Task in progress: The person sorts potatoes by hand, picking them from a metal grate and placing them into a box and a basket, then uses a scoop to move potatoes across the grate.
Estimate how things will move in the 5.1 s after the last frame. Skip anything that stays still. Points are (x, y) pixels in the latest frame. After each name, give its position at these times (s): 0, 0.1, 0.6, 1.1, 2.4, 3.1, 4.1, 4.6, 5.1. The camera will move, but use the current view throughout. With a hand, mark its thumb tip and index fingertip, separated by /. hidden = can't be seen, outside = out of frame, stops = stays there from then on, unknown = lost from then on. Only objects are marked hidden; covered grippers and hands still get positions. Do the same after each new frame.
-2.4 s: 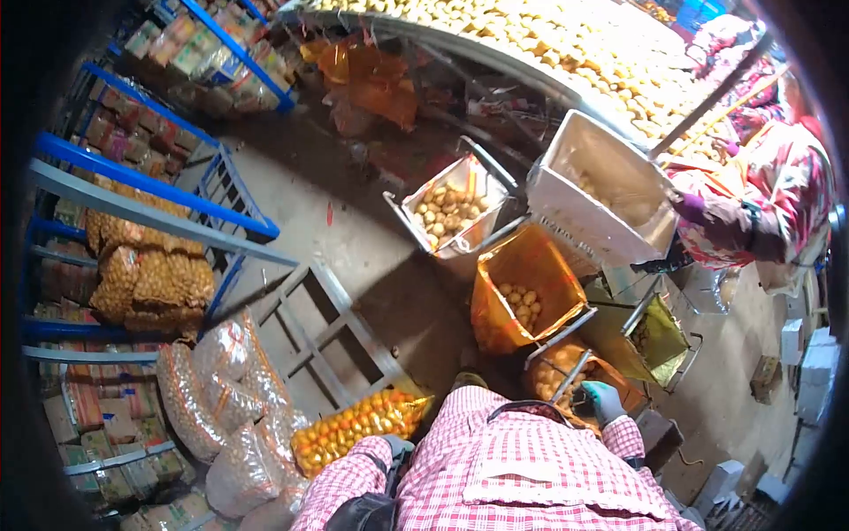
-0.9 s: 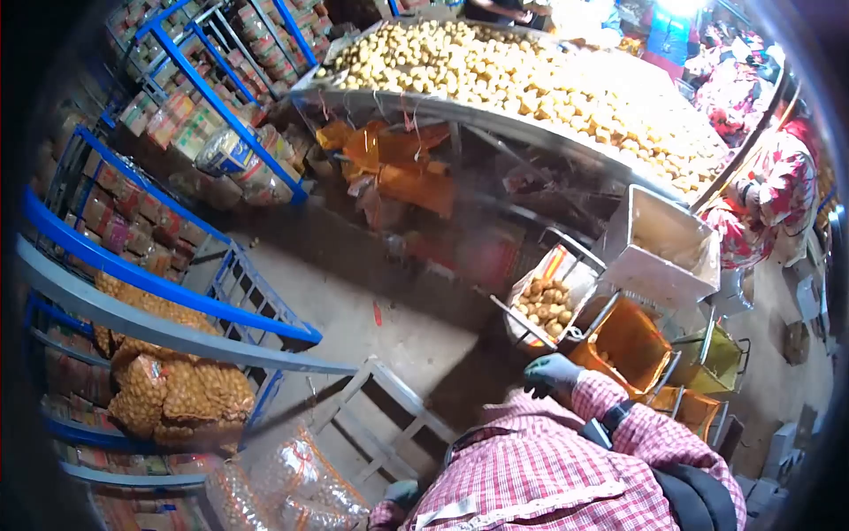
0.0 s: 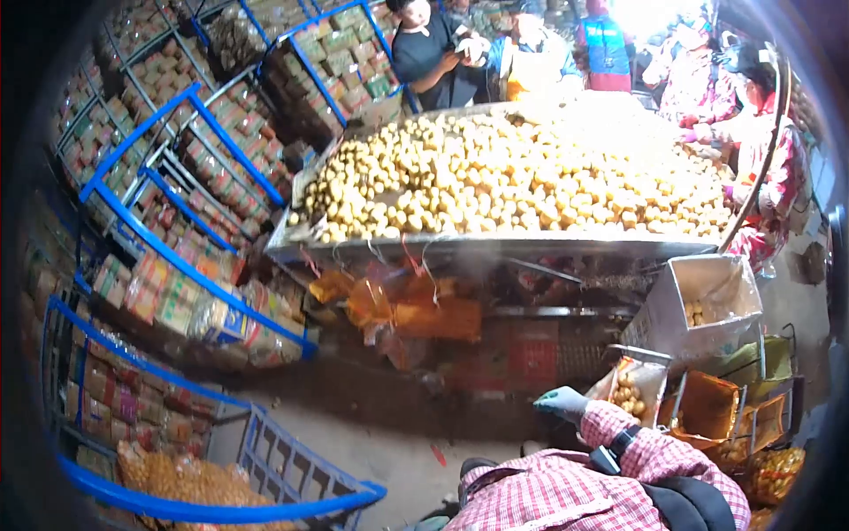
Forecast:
yellow potato: hidden hidden hidden hidden (473, 175) (498, 183) (557, 206) (682, 323) hidden
yellow potato: hidden hidden hidden hidden hidden (465, 161) (553, 188) (699, 310) hidden
left hand: (453, 504)/(454, 501) (442, 485)/(444, 483) (391, 419)/(394, 422) (414, 332)/(418, 334) (480, 176)/(476, 174) (469, 162)/(472, 161) (548, 189)/(560, 185) (569, 207)/(576, 209) (537, 209)/(542, 210)
right hand: (537, 410)/(534, 407) (534, 397)/(534, 396) (486, 349)/(486, 358) (485, 305)/(485, 315) (503, 178)/(504, 186) (504, 175)/(503, 180) (553, 186)/(543, 191) (705, 309)/(693, 314) (656, 215)/(654, 217)

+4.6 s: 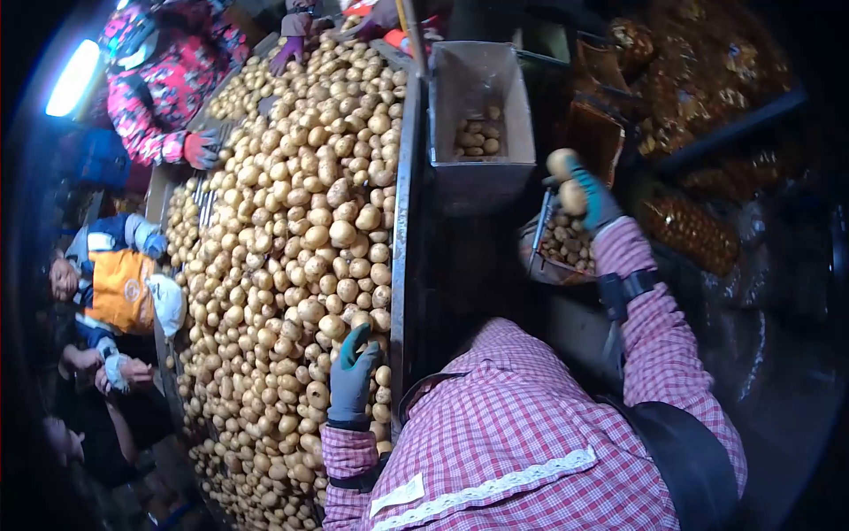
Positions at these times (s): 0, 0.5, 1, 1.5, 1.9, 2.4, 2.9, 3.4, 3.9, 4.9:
yellow potato: hidden hidden (309, 499) (309, 461) (334, 451) (379, 428) (576, 192) hidden hidden hidden
yellow potato: hidden hidden (274, 478) (274, 478) (270, 472) (340, 432) (566, 158) hidden hidden hidden
yellow potato: hidden hidden hidden hidden hidden hidden hidden hidden (315, 477) (340, 452)
left hand: (375, 348)/(365, 326) (374, 394)/(365, 378) (308, 494)/(302, 491) (299, 466)/(292, 460) (279, 464)/(268, 463) (357, 436)/(322, 406) (380, 352)/(365, 329) (355, 427)/(355, 421) (321, 472)/(310, 473) (353, 460)/(335, 450)
right hand: (575, 160)/(553, 170) (399, 184)/(393, 186) (325, 427)/(333, 427) (303, 451)/(311, 450) (317, 447)/(325, 451) (345, 426)/(356, 436) (579, 157)/(561, 158) (368, 241)/(361, 245) (327, 428)/(334, 429) (336, 464)/(335, 457)

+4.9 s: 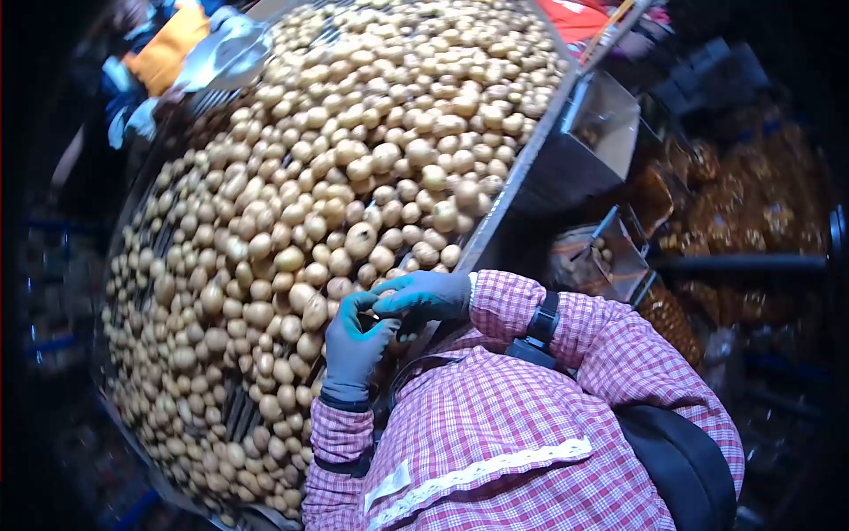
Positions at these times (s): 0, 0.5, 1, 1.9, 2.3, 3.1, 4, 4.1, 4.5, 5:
yellow potato: (387, 303) (507, 253) (457, 275) (485, 245) (634, 249) hidden hidden hidden hidden hidden
oval yellow potato: hidden hidden hidden hidden hidden (369, 232) (273, 388) (284, 382) (317, 315) (588, 178)
yellow potato: hidden hidden hidden hidden hidden hidden (294, 290) (293, 294) (386, 260) (633, 221)
yellow potato: hidden hidden hidden hidden hidden hidden (284, 270) (287, 267) (348, 255) (625, 197)
left hand: (394, 322)/(377, 299) (268, 289)/(255, 285) (260, 266)/(231, 254) (322, 275)/(303, 255) (319, 262)/(300, 251) (385, 241)/(365, 227) (252, 369)/(265, 355) (263, 360)/(276, 347) (287, 297)/(314, 277) (591, 161)/(591, 166)
right hand: (384, 312)/(368, 311) (504, 232)/(486, 236) (434, 251)/(421, 268) (475, 243)/(461, 239) (638, 236)/(629, 234) (528, 154)/(521, 154) (302, 284)/(302, 273) (303, 317)/(283, 289) (354, 253)/(332, 244) (634, 196)/(617, 190)

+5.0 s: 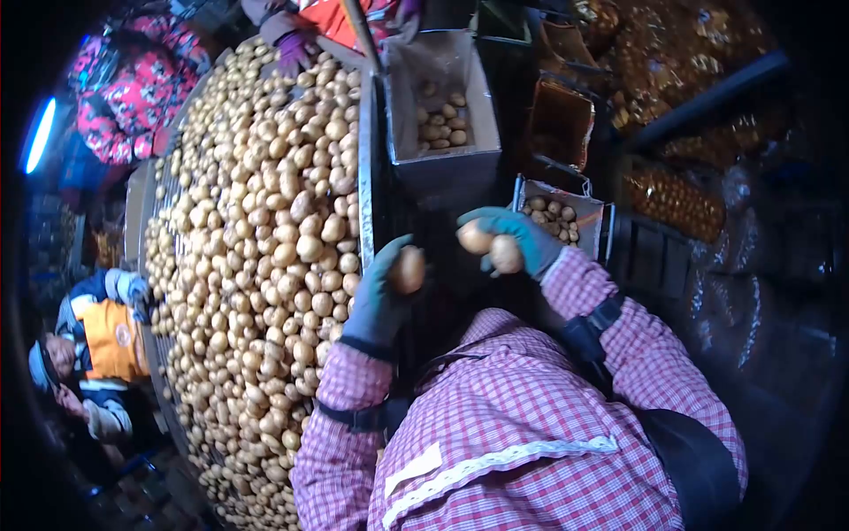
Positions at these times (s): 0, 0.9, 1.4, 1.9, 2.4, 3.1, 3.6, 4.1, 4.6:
brownish potato: hidden hidden (318, 455) (287, 450) hidden hidden hidden hidden hidden
greenish yellow potato: hidden (289, 439) (289, 439) (272, 440) (292, 414) (487, 240) hidden hidden hidden
left hand: (394, 252)/(408, 241) (330, 429)/(340, 422) (323, 451)/(315, 451) (304, 490)/(300, 482) (301, 434)/(278, 417) (395, 309)/(385, 282) (382, 333)/(377, 317) (305, 457)/(301, 447) (265, 412)/(246, 415)
right hand: (486, 225)/(467, 223) (319, 329)/(324, 336) (290, 446)/(290, 439) (281, 451)/(278, 448) (295, 431)/(279, 412) (495, 245)/(478, 229) (486, 193)/(476, 185) (247, 374)/(241, 353) (258, 395)/(258, 380)

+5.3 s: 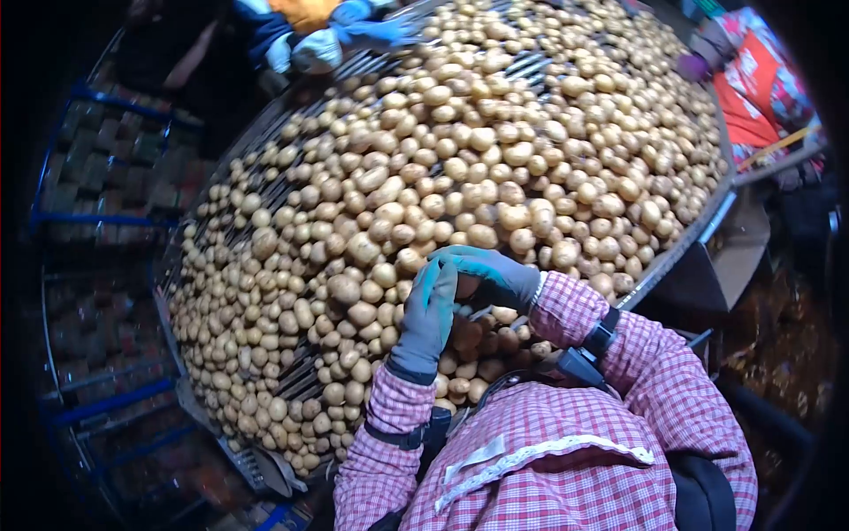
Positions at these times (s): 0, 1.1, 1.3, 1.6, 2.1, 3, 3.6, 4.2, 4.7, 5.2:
metal scoop: (275, 471) (275, 471) (275, 471) (275, 471) (275, 471) (275, 471) (272, 473) (252, 445) (292, 389) (336, 357)
pale yellow potato: (463, 283) (743, 287) (738, 254) hidden hidden hidden hidden hidden hidden hidden
left hand: (444, 278)/(444, 260) (467, 282)/(445, 269) (428, 333)/(401, 324) (394, 384)/(371, 383) (442, 318)/(416, 309) (370, 461)/(371, 456) (285, 496)/(289, 489) (273, 473)/(265, 466) (260, 463)/(258, 457) (261, 427)/(259, 425)
right hand: (455, 314)/(433, 270) (746, 273)/(738, 270) (747, 241)/(741, 232) (712, 211)/(700, 202) (576, 306)/(563, 311) (512, 334)/(502, 340) (391, 414)/(393, 413) (309, 487)/(310, 467) (332, 435)/(343, 426) (381, 407)/(383, 389)

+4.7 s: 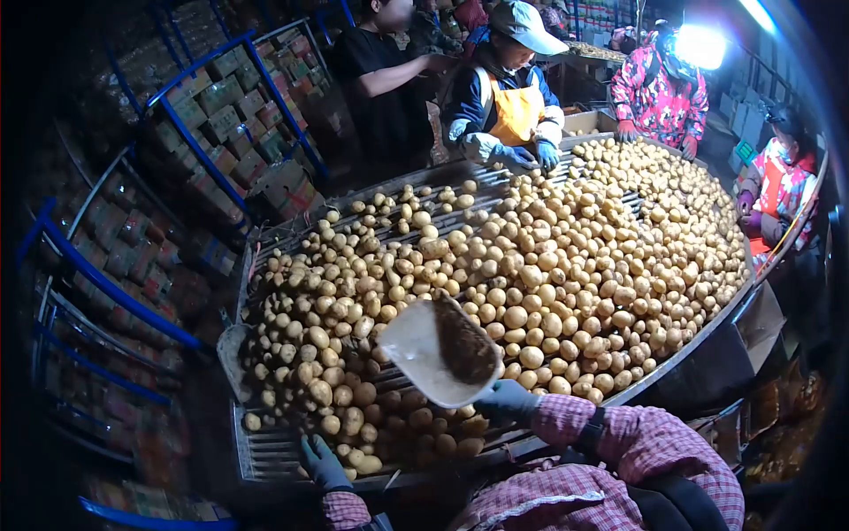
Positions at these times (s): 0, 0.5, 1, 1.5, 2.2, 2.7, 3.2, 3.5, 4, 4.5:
metal scoop: (440, 350) (504, 329) (585, 285) (583, 292) (388, 396) (283, 481) (300, 437) (300, 421) (340, 399) (391, 372)
left hand: (317, 434)/(309, 432) (348, 395)/(336, 398) (445, 318)/(428, 312) (405, 410)/(381, 422) (310, 401)/(325, 386) (227, 460)/(241, 456) (254, 393)/(262, 388) (258, 398)/(274, 389) (293, 385)/(310, 376) (347, 347)/(366, 339)
right hand: (470, 402)/(473, 403) (540, 371)/(535, 365) (616, 330)/(614, 334) (615, 333)/(613, 335) (451, 422)/(454, 422) (337, 499)/(342, 499) (345, 467)/(340, 467) (354, 456)/(355, 455) (399, 440)/(393, 441) (451, 427)/(442, 422)

